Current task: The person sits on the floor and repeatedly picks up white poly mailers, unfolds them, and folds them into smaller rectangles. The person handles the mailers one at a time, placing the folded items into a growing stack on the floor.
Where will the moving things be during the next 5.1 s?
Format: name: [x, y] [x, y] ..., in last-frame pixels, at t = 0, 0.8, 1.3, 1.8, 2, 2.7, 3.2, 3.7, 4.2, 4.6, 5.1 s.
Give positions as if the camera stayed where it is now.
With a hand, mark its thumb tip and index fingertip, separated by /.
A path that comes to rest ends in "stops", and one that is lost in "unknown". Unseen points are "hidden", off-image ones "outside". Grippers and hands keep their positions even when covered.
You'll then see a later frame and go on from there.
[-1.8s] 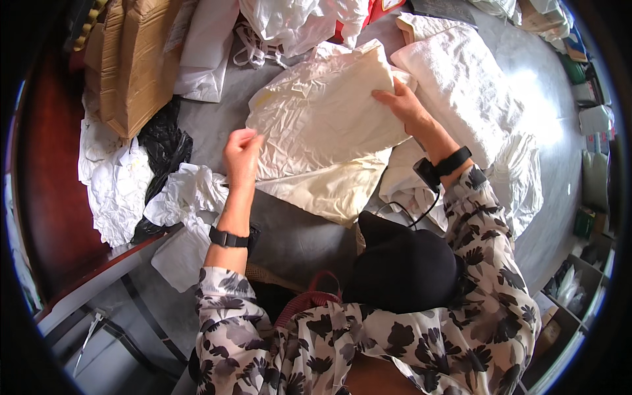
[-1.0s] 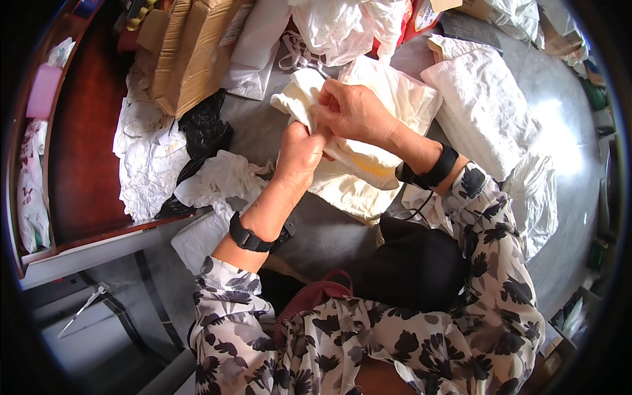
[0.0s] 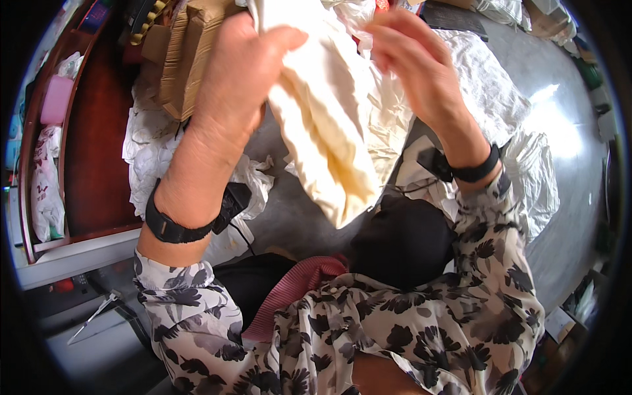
cream wrinkled folded sheet: [324, 114] [357, 132] [356, 133] [356, 126] [357, 125] [362, 131] [362, 130] [360, 137] stops
left hand: [301, 29]/[311, 29] [313, 164]/[316, 161] [311, 171]/[306, 166] [364, 182]/[367, 148] [367, 189]/[368, 150] [369, 197]/[370, 154] [370, 196]/[371, 153] [371, 194]/[370, 152] [371, 192]/[371, 150] [334, 136]/[327, 127] [289, 139]/[289, 139]
right hand: [389, 39]/[372, 35] [403, 111]/[400, 108] [409, 97]/[408, 97] [407, 94]/[403, 87] [412, 85]/[411, 81] [381, 86]/[379, 79] [382, 72]/[381, 70] [372, 145]/[356, 143] [355, 122]/[341, 108] [371, 133]/[346, 102] [368, 127]/[342, 91]

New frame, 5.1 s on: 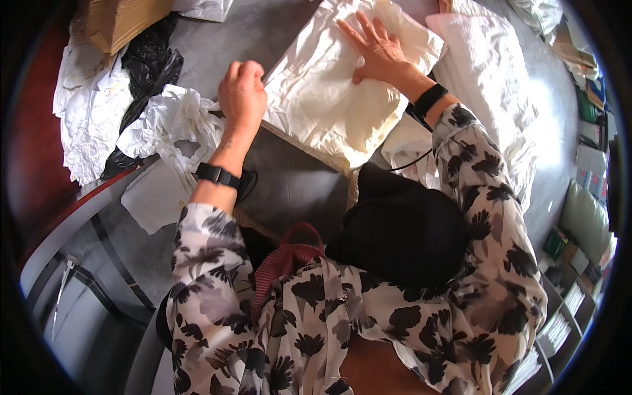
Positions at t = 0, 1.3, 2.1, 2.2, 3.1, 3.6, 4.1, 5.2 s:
white towel-like cloth: hidden [120, 95] [40, 173] [38, 176] [86, 39] outside [270, 99] [197, 102]
left hand: [259, 74]/[260, 74] [106, 103]/[99, 102] unknown
right hand: [362, 72]/[342, 24] [335, 92]/[333, 60] [286, 69]/[273, 37] [259, 63]/[240, 28] outside outside [402, 134]/[401, 132] [466, 47]/[463, 37]

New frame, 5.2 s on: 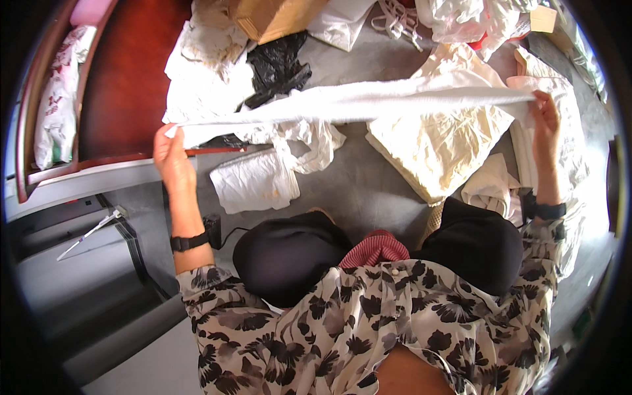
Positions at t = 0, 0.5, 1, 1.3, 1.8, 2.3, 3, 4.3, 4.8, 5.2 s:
white towel-like cloth: [351, 102] [382, 125] [396, 116] [408, 107] [408, 106] [421, 108] [513, 129] hidden hidden hidden
white sheet with yellow stains: [205, 99] [205, 99] [205, 99] [205, 99] [205, 99] [205, 99] [205, 99] [205, 99] [185, 115] [165, 94]
left hand: [178, 133]/[175, 127] [184, 77]/[187, 76] [225, 57]/[224, 56] [204, 54]/[206, 54] [186, 49]/[190, 49] [185, 54]/[186, 53] outside [237, 85]/[236, 87] [204, 100]/[189, 104] [162, 81]/[158, 83]
right hand: [533, 104]/[531, 96] [530, 57]/[525, 56] [495, 116]/[500, 111] [502, 119]/[503, 119] [499, 122]/[500, 124] [513, 122]/[509, 123] [574, 145]/[571, 143] [412, 127]/[416, 95] [421, 129]/[422, 100] [416, 128]/[418, 95]

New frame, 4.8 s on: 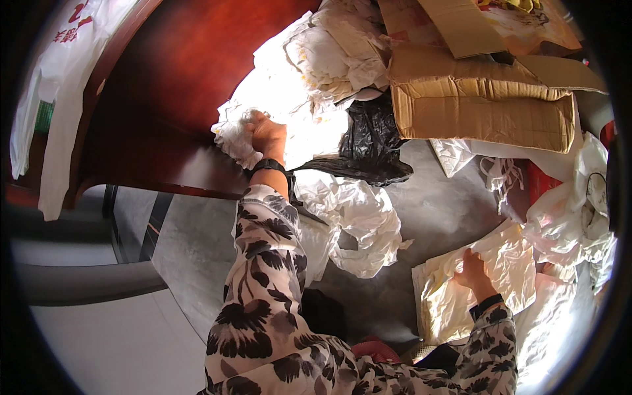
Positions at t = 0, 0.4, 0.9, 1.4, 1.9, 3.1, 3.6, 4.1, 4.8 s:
white sheet with yellow stains: [252, 128] [257, 114] [434, 307] [488, 249] [421, 312] [459, 299] [466, 389] [482, 330] outside
left hand: [280, 123]/[261, 114] [258, 86]/[252, 84] [401, 228]/[413, 192] [278, 206]/[279, 183] [326, 252]/[329, 248] [334, 239]/[328, 239] [562, 298]/[571, 261] outside [118, 58]/[140, 41]
right hand: [452, 277]/[468, 254] [449, 273]/[467, 246] [460, 257]/[466, 207] [566, 254]/[564, 250] [523, 282]/[537, 263] [601, 223]/[602, 198] [512, 359]/[530, 303] [534, 293]/[541, 282] unknown

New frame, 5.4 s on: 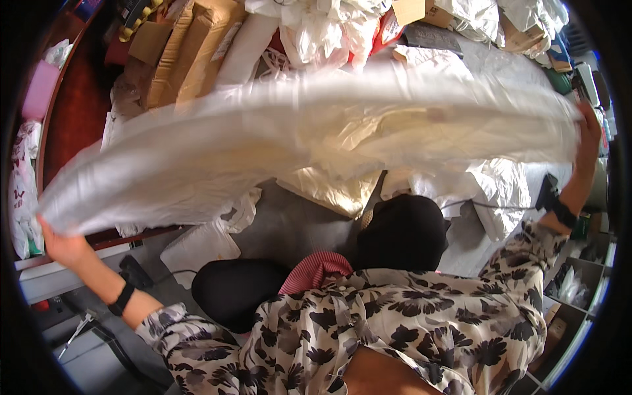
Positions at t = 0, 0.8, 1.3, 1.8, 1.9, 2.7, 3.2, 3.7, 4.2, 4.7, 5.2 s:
white sheet with yellow stains: [311, 133] [326, 146] [326, 155] [294, 138] [273, 130] [297, 87] [323, 128] [384, 109] [353, 161] [341, 153] [340, 142]
left hand: [44, 212]/[44, 200] [273, 51]/[284, 59] [257, 110]/[278, 95] [153, 109]/[160, 94] [116, 108]/[121, 92] [50, 150]/[50, 131] [101, 85]/[108, 68] [93, 154]/[104, 128] [228, 218]/[237, 215] [245, 181]/[253, 177] [260, 118]/[261, 118]
right hand: [573, 108]/[569, 97] [348, 69]/[317, 42] [282, 94]/[295, 85] [294, 112]/[279, 81] [299, 106]/[281, 77] [485, 78]/[490, 51] [493, 38]/[503, 18] [561, 125]/[564, 112] [453, 187]/[453, 179] [432, 163]/[429, 154] [396, 106]/[392, 111]

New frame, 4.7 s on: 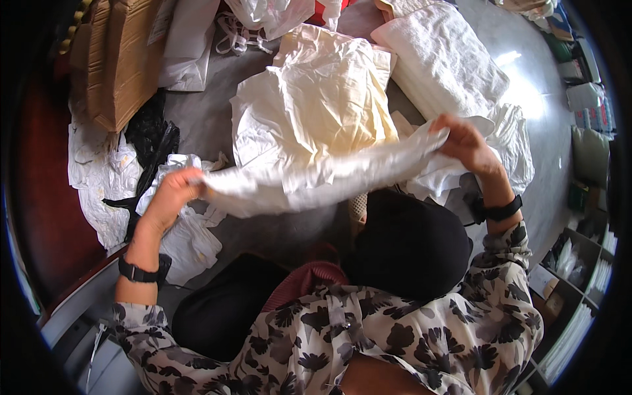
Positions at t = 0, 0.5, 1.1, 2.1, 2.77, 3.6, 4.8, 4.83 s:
white sheet with yellow stains: [314, 138] [316, 116] [324, 110] [331, 106] [315, 113] [324, 105] [318, 101] [321, 100]
left hand: [203, 186]/[211, 180] [218, 98]/[221, 97] [336, 151]/[329, 112] [334, 156]/[328, 121] [306, 127]/[294, 103] [312, 115]/[301, 111] [267, 146]/[268, 135] [279, 149]/[279, 141]
right hand: [436, 145]/[431, 133] [384, 68]/[378, 74] [375, 133]/[374, 129] [391, 41]/[389, 36] [337, 100]/[332, 72] [370, 106]/[367, 91] [405, 35]/[383, 35] [397, 42]/[380, 44]

